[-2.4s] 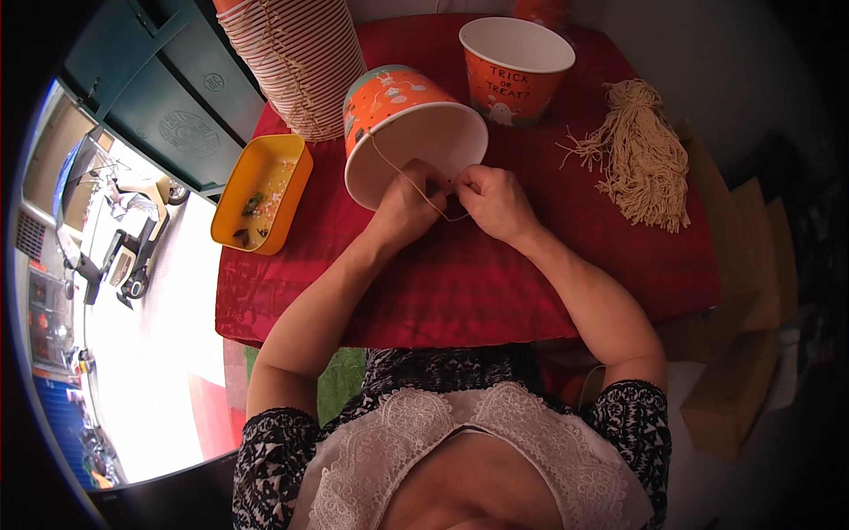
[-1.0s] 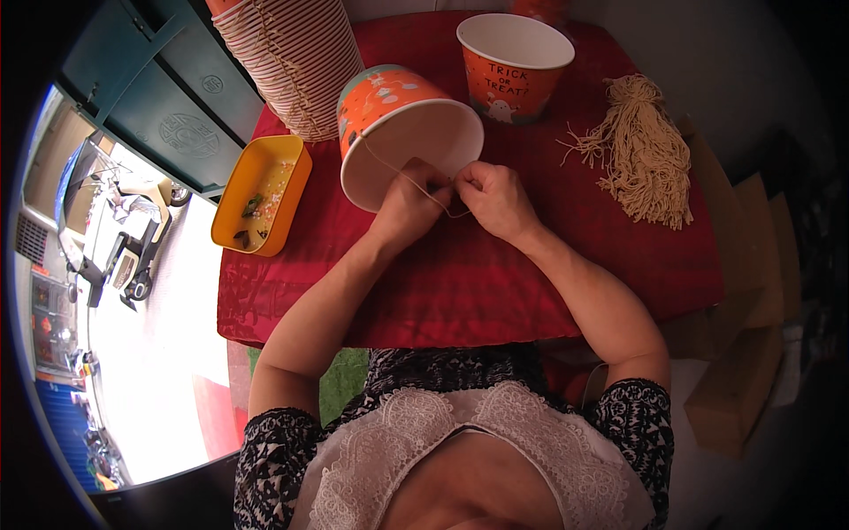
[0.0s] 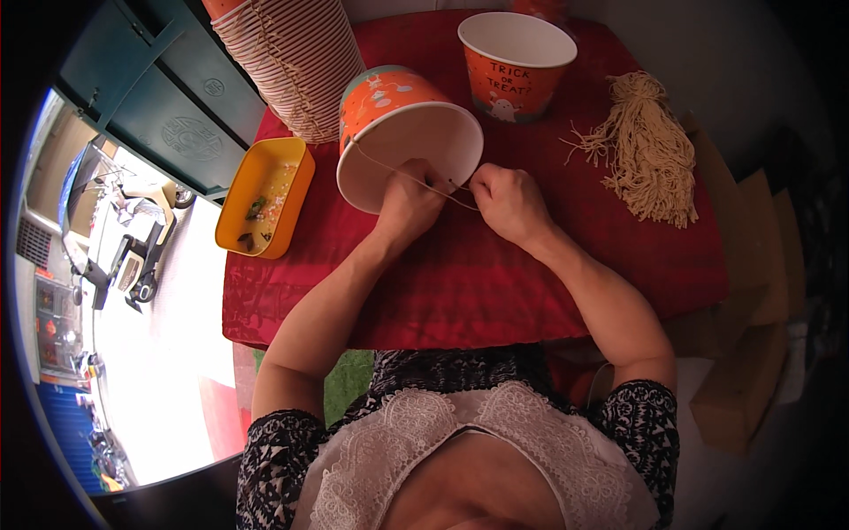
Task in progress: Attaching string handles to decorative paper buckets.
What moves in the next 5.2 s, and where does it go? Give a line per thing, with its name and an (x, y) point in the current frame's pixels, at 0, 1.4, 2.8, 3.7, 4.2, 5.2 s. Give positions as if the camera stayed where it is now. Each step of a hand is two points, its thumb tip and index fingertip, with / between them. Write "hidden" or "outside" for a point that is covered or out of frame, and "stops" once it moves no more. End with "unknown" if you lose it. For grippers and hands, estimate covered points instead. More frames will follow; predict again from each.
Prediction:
orange Halloween paper bucket: (403, 132) (405, 129) (445, 85) (381, 114) (427, 117) (376, 73)
beige string: (414, 179) (412, 173) (482, 195) (487, 206) (490, 215) hidden
left hand: (442, 181)/(437, 186) (449, 184)/(440, 184) (349, 129)/(355, 114) (329, 139)/(351, 121) (384, 124)/(406, 113) (320, 94)/(365, 77)
right hand: (475, 181)/(477, 183) (463, 177)/(472, 185) (520, 125)/(515, 125) (487, 143)/(490, 125) (502, 126)/(509, 137) (384, 217)/(378, 186)

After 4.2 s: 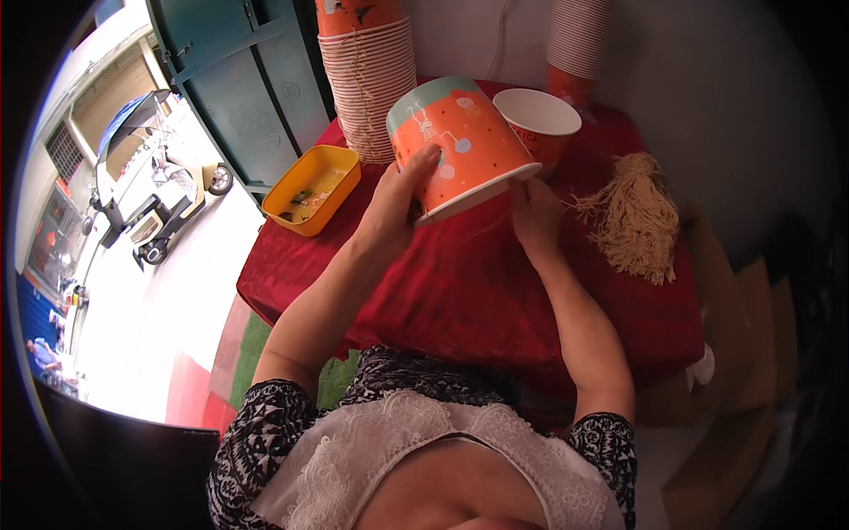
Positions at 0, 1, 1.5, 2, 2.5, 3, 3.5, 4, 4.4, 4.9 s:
orange Halloween paper bucket: (458, 147) (434, 110) (419, 99) (218, 7) outside outside outside outside stops
left hand: (429, 144)/(444, 147) (396, 111)/(423, 113) (399, 118)/(381, 111) (227, 13)/(178, 34) outside outside outside outside outside (499, 127)/(516, 105)
right hand: (513, 177)/(518, 187) (414, 200)/(415, 180) (432, 190)/(443, 194) (499, 200)/(499, 192) (506, 206)/(505, 208) (503, 209)/(501, 210) unknown

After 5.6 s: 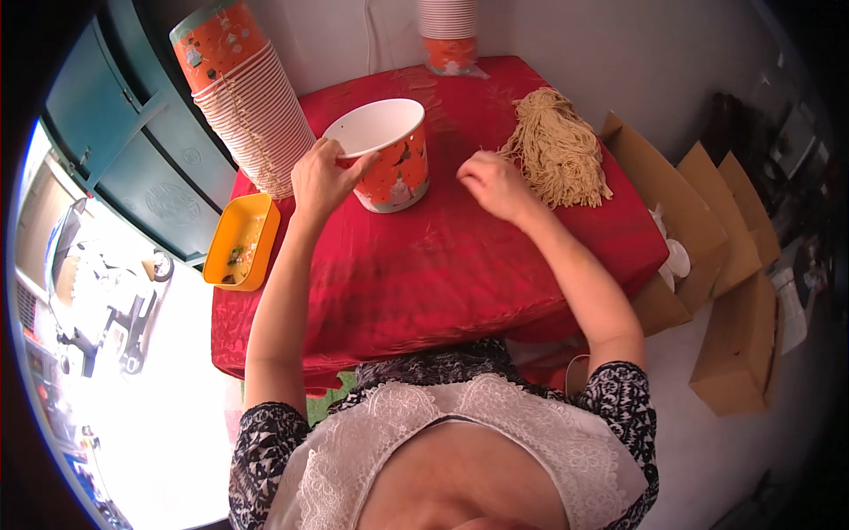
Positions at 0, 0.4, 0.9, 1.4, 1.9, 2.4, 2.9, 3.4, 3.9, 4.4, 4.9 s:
orange Halloween paper bucket: (382, 155) (378, 164) (381, 165) (381, 166) (383, 167) (383, 167) (383, 167) (383, 167) (393, 162) (386, 199) (385, 201)
beige string: hidden hidden hidden (463, 197) (497, 223) (512, 249) (513, 249) (511, 238) (508, 223) (504, 217) (500, 221)
left hand: (374, 157)/(338, 163) (369, 184)/(343, 177) (373, 184)/(345, 176) (351, 176)/(331, 150) (441, 257)/(424, 272) (461, 280)/(442, 301) (492, 271)/(477, 291) (468, 264)/(452, 280) (392, 182)/(388, 156) (384, 222)/(384, 223) (402, 214)/(415, 211)
right hand: (464, 178)/(464, 174) (489, 169)/(477, 167) (494, 169)/(486, 166) (471, 198)/(475, 197) (461, 272)/(465, 266) (478, 308)/(483, 303) (500, 297)/(505, 294) (476, 280)/(481, 277) (452, 243)/(457, 244) (447, 228)/(451, 235) (441, 236)/(447, 242)

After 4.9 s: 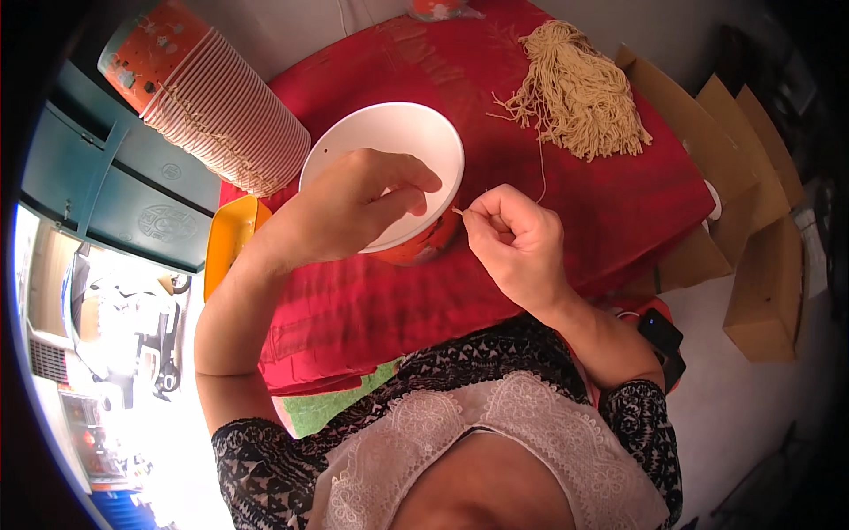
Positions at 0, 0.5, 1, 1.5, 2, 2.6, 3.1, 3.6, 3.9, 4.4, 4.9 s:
orange Halloween paper bucket: (389, 180) (388, 180) (389, 179) (390, 179) (393, 180) (348, 161) (359, 165) stops
beige string: (543, 192) (542, 192) (543, 191) (543, 191) (473, 203) (446, 202) (455, 204) (523, 155) (460, 255) stops
left hand: (413, 199)/(429, 190) (427, 209)/(438, 198) (431, 207)/(445, 195) (434, 209)/(438, 208) (413, 200)/(411, 214) (394, 182)/(401, 186) (420, 185)/(421, 194) (427, 196)/(423, 190) (419, 192)/(417, 190) (414, 202)/(415, 197) (413, 191)/(411, 191)
right hand: (468, 218)/(477, 226) (462, 216)/(473, 227) (460, 213)/(470, 222) (455, 209)/(462, 214) (456, 163)/(482, 211) (410, 166)/(420, 183) (431, 175)/(441, 182) (435, 196)/(443, 202) (427, 176)/(448, 190) (430, 176)/(420, 168) (426, 180)/(426, 177)

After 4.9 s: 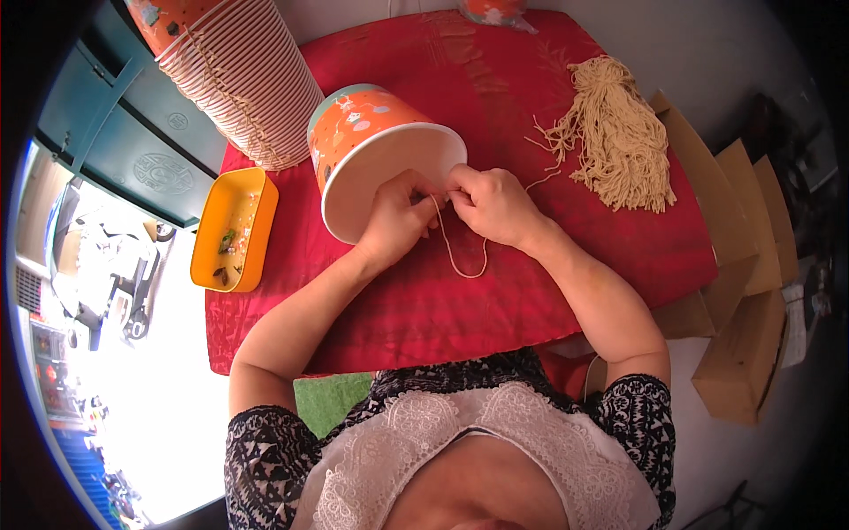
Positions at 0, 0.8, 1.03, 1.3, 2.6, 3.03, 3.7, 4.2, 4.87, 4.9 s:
beige string: (478, 274) (476, 275) (478, 274) (478, 274) (480, 273) (480, 266) (473, 254) stops
left hand: (439, 199)/(436, 199) (432, 205)/(431, 199) (433, 205)/(438, 195) (433, 200)/(435, 188) (433, 203)/(424, 197) (415, 193)/(413, 190) (429, 186)/(428, 194) (432, 200)/(433, 193) (436, 193)/(431, 188) (435, 190)/(430, 186)
right hand: (455, 192)/(456, 189) (450, 185)/(450, 181) (448, 185)/(444, 177) (449, 185)/(442, 176) (445, 194)/(443, 188) (454, 201)/(453, 197) (456, 203)/(451, 196) (454, 198)/(450, 199) (452, 186)/(454, 189) (453, 186)/(455, 188)

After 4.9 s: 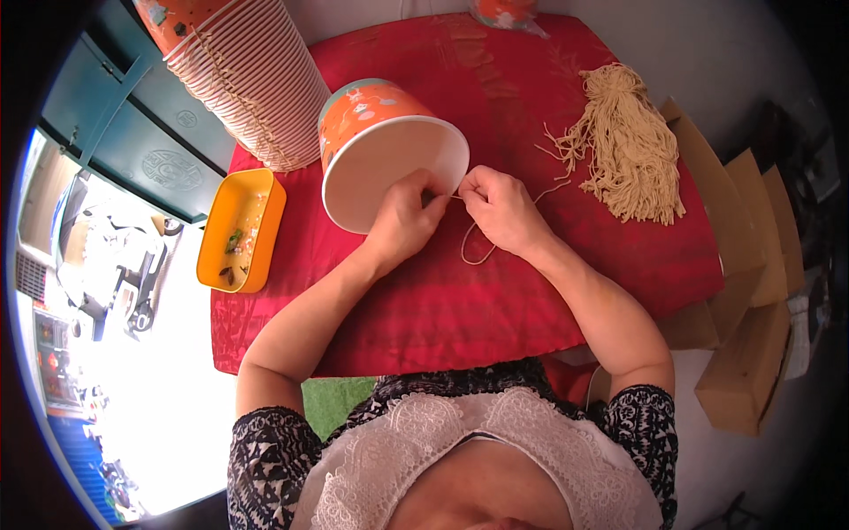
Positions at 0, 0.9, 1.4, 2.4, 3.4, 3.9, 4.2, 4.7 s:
beige string: (479, 262) (480, 259) (483, 257) (538, 198) stops

